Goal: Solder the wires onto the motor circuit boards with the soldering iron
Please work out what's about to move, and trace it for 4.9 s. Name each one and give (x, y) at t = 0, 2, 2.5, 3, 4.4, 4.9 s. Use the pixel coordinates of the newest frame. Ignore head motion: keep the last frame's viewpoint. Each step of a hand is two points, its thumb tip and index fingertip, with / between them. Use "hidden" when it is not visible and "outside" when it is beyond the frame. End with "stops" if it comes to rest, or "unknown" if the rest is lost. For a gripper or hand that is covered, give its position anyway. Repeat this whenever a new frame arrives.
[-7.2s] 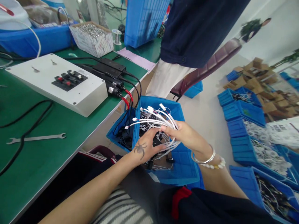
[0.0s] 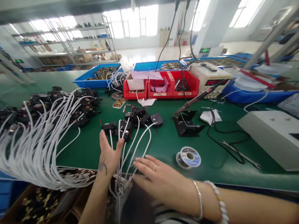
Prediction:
bunch of black motor units with white cables: (131, 132) hidden hidden (138, 124) stops
black and red soldering iron: (199, 97) hidden (215, 150) (232, 161) (241, 170) (224, 169)
black motor unit with circuit board: hidden hidden hidden (162, 136) (202, 163) (199, 160)

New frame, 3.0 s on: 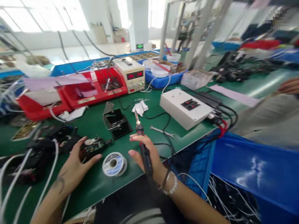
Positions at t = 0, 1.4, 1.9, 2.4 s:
black and red soldering iron: (143, 146) (112, 166) (108, 171) (107, 168)
black motor unit with circuit board: (93, 148) (114, 167) (108, 168) (107, 169)
left hand: (95, 148)/(86, 140) (123, 176)/(111, 155) (108, 183)/(106, 176) (108, 183)/(105, 189)
right hand: (128, 154)/(131, 139) (127, 176)/(119, 165) (118, 181)/(108, 170) (118, 175)/(107, 164)

